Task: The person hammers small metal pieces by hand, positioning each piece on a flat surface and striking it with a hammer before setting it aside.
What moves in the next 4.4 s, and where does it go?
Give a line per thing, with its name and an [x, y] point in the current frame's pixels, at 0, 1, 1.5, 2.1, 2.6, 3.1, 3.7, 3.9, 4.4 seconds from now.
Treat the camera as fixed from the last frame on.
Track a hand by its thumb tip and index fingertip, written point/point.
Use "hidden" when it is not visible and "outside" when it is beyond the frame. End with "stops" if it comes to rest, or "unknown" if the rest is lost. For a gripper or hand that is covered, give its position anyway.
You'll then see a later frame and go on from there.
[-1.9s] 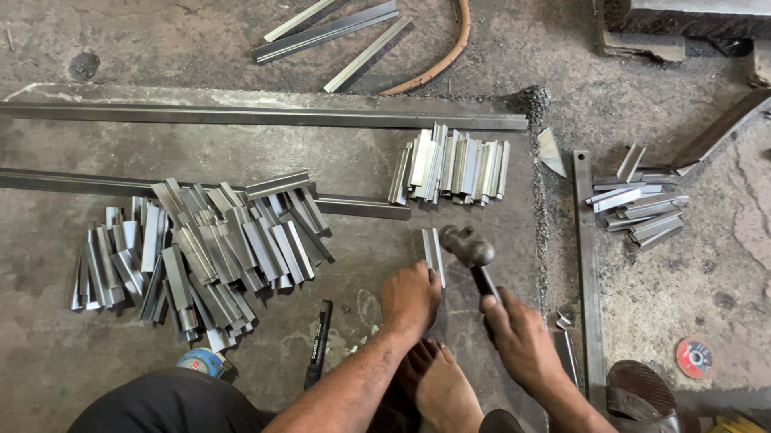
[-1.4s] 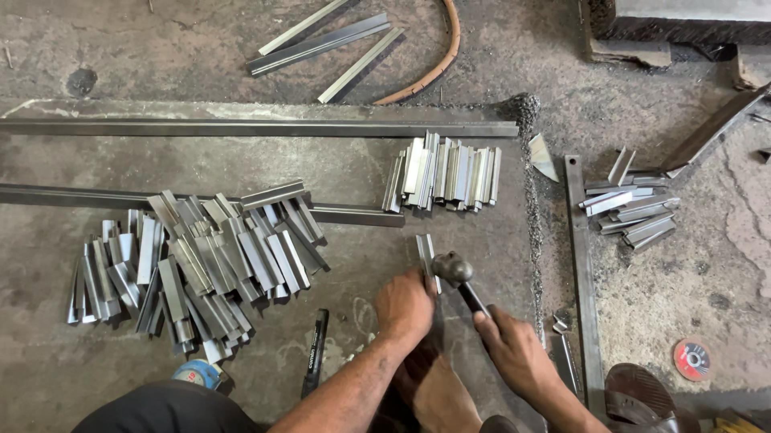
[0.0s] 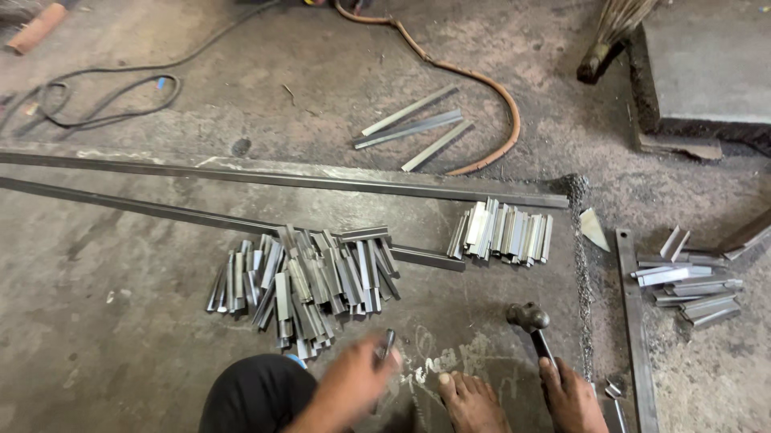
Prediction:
ball-peen hammer: [538, 340] [554, 355] [542, 352] [553, 353] [548, 340] [551, 342] [555, 348] [546, 339] [516, 329]
short metal channel piece: [363, 235] [357, 231] [343, 243] [356, 254] stops
short metal channel piece: [460, 235] [460, 235] [460, 235] [460, 235] [483, 303] [483, 301] [491, 307] [485, 308] [482, 310]
short metal channel piece: [454, 235] [454, 235] [454, 235] [454, 235] [484, 298] [481, 282] [468, 266] stops
left hand: [395, 354]/[383, 346] [344, 235]/[349, 231] [358, 259]/[345, 246] [453, 246]/[443, 250] [471, 310]/[466, 285] [466, 298]/[456, 273] [476, 308]/[472, 295] [476, 309]/[473, 302] [477, 312]/[471, 305]
right hand: [542, 369]/[548, 364] [538, 376]/[563, 365] [537, 386]/[558, 379] [547, 378]/[568, 373] [544, 367]/[565, 372] [547, 370]/[566, 374] [549, 377]/[563, 391] [541, 373]/[556, 381] [513, 356]/[528, 358]

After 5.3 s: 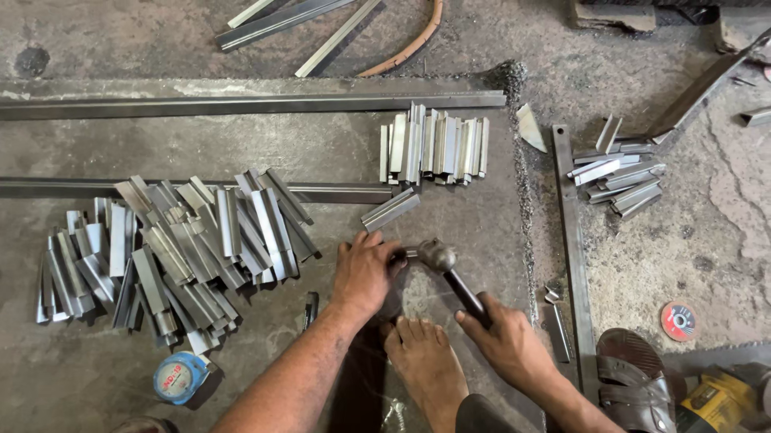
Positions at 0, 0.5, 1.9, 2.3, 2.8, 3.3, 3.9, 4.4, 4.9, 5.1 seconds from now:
ball-peen hammer: [455, 281] [498, 331] [465, 242] [463, 246] [469, 273] [472, 285] [457, 239] [488, 268] [492, 282] [492, 281]
short metal channel piece: [406, 254] [425, 256] [422, 246] [424, 244] [424, 244] [421, 241] [423, 244] [411, 238] [413, 243] [413, 244]
left hand: [408, 264]/[402, 254] [415, 272]/[398, 244] [423, 264]/[417, 271] [426, 264]/[418, 271] [428, 266]/[414, 269] [424, 262]/[417, 266] [426, 266]/[413, 272] [409, 275]/[408, 269] [399, 274]/[390, 251] [403, 272]/[390, 248]
right hand: [462, 318]/[479, 318] [505, 365]/[518, 358] [476, 271]/[479, 291] [473, 278]/[480, 296] [478, 304]/[486, 314] [483, 317]/[489, 326] [466, 269]/[471, 288] [496, 293]/[488, 311] [498, 307]/[488, 322] [499, 306]/[489, 321]

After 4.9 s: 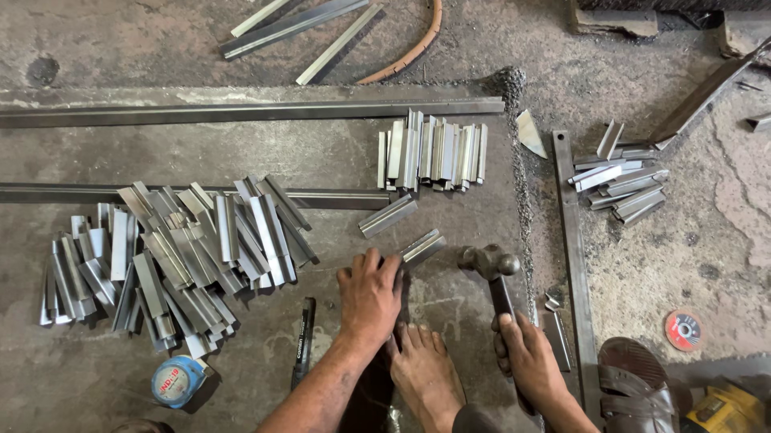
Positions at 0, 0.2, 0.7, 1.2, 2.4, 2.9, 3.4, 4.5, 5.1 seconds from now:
ball-peen hammer: [498, 290] [498, 289] [499, 290] [496, 286] [486, 286] [439, 286] [458, 276] [501, 316] [471, 254]
short metal channel piece: [417, 250] [417, 252] [428, 255] [346, 223] [207, 230] stops
short metal channel piece: [388, 216] [388, 216] [388, 216] [388, 216] [407, 260] [397, 266] [399, 261] [409, 244] [408, 244]
left hand: [403, 282]/[394, 259] [407, 280]/[394, 256] [422, 289]/[407, 264] [344, 256]/[331, 233] [390, 282]/[384, 266] [393, 281]/[385, 267] [392, 281]/[384, 273] [408, 266]/[394, 275] [411, 268]/[404, 274]
right hand: [504, 316]/[494, 331] [505, 315]/[495, 330] [504, 315]/[494, 330] [501, 313]/[492, 326] [490, 314]/[493, 334] [460, 312]/[467, 325] [471, 307]/[476, 312] [514, 348]/[512, 349] [483, 295]/[485, 311]

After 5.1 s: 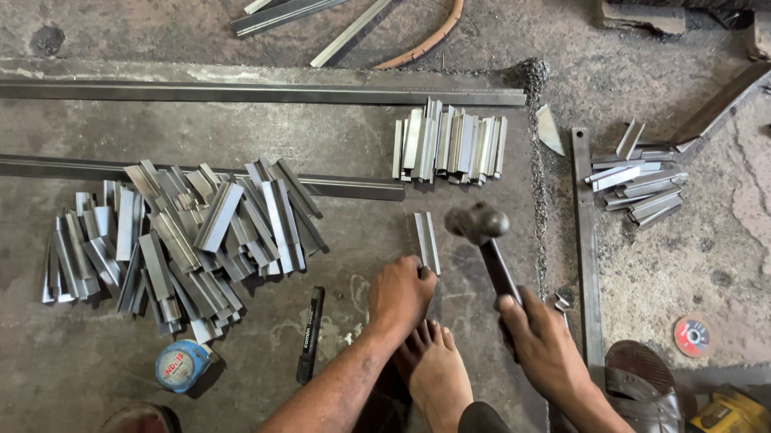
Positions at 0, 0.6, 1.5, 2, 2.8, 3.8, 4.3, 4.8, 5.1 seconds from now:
ball-peen hammer: [493, 257] [464, 235] [475, 268] [475, 280] [477, 287] [498, 304] [510, 284] [487, 266] [466, 261]
short metal channel piece: [426, 243] [427, 244] [425, 240] [426, 240] [270, 202] stops
short metal channel piece: [398, 148] [398, 148] [398, 148] [398, 148] [398, 148] [432, 265] [431, 256] [426, 259] [419, 256]
left hand: [429, 269]/[421, 274] [428, 270]/[421, 276] [426, 266]/[419, 266] [429, 267]/[419, 269] [403, 180]/[388, 180] [408, 268]/[407, 253] [416, 273]/[406, 256] [415, 271]/[405, 260] [415, 273]/[406, 263]
right hand: [505, 301]/[505, 317] [475, 273]/[481, 292] [491, 310]/[497, 320] [492, 320]/[498, 331] [489, 336]/[496, 311] [508, 344]/[519, 337] [521, 326]/[528, 331] [499, 307]/[504, 323] [479, 303]/[489, 315]

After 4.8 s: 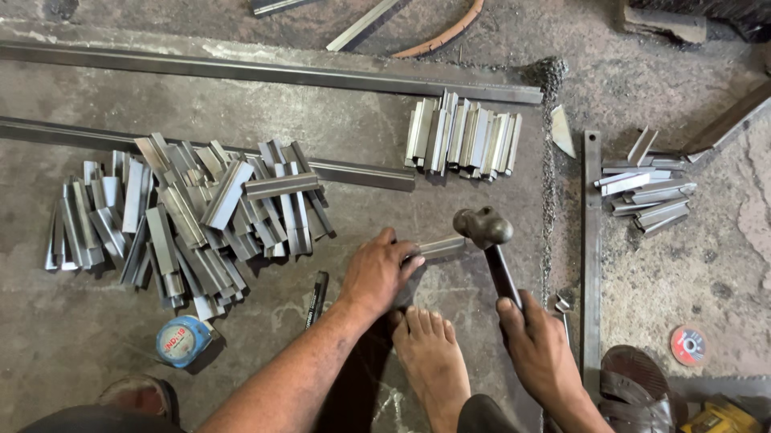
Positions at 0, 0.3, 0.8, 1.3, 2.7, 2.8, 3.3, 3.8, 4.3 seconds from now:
ball-peen hammer: [495, 260] [475, 254] [473, 251] [459, 256] [503, 283] [504, 284] [503, 284] [499, 279] [463, 269]
short metal channel piece: [434, 250] [426, 246] [426, 247] [415, 242] [422, 229] [423, 229] [423, 230] [439, 234] [438, 238]
left hand: [422, 261]/[412, 250] [422, 263]/[412, 253] [419, 263]/[406, 247] [413, 257]/[405, 255] [431, 252]/[399, 221] [430, 251]/[400, 218] [430, 251]/[401, 219] [422, 265]/[413, 241] [418, 258]/[411, 258]
right hand: [505, 301]/[508, 318] [486, 296]/[494, 309] [485, 295]/[495, 312] [476, 297]/[482, 306] [502, 317]/[495, 332] [504, 317]/[495, 332] [503, 317]/[495, 334] [502, 315]/[501, 337] [480, 306]/[487, 303]

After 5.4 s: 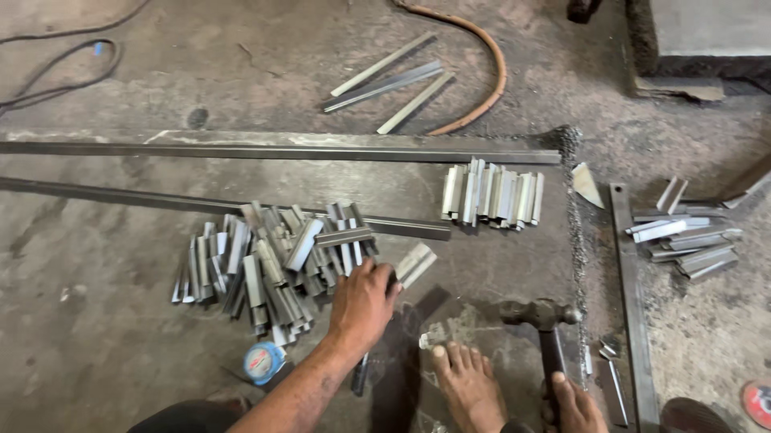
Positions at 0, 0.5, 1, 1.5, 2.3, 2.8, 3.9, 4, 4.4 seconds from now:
ball-peen hammer: [549, 345] [500, 314] [502, 305] [522, 314] [527, 315] [528, 318] [495, 272] stops
short metal channel piece: [412, 267] [439, 293] [435, 291] [439, 294] [344, 266] [280, 247] stops
short metal channel piece: [457, 190] [457, 190] [457, 190] [457, 190] [457, 190] [457, 190] [445, 181] [446, 186] [431, 244]
left hand: [399, 288]/[390, 281] [421, 302]/[417, 297] [414, 301]/[412, 282] [421, 309]/[415, 292] [330, 298]/[285, 248] [364, 284]/[331, 257] [388, 287]/[384, 285] [384, 287]/[381, 286] [388, 299]/[380, 297]
right hand: [558, 374]/[544, 392] [524, 355]/[537, 349] [526, 341]/[518, 362] [537, 339]/[521, 366] [530, 323]/[529, 326] [534, 331]/[538, 352] [433, 202]/[457, 194] [433, 207]/[457, 196] [426, 266]/[443, 248]

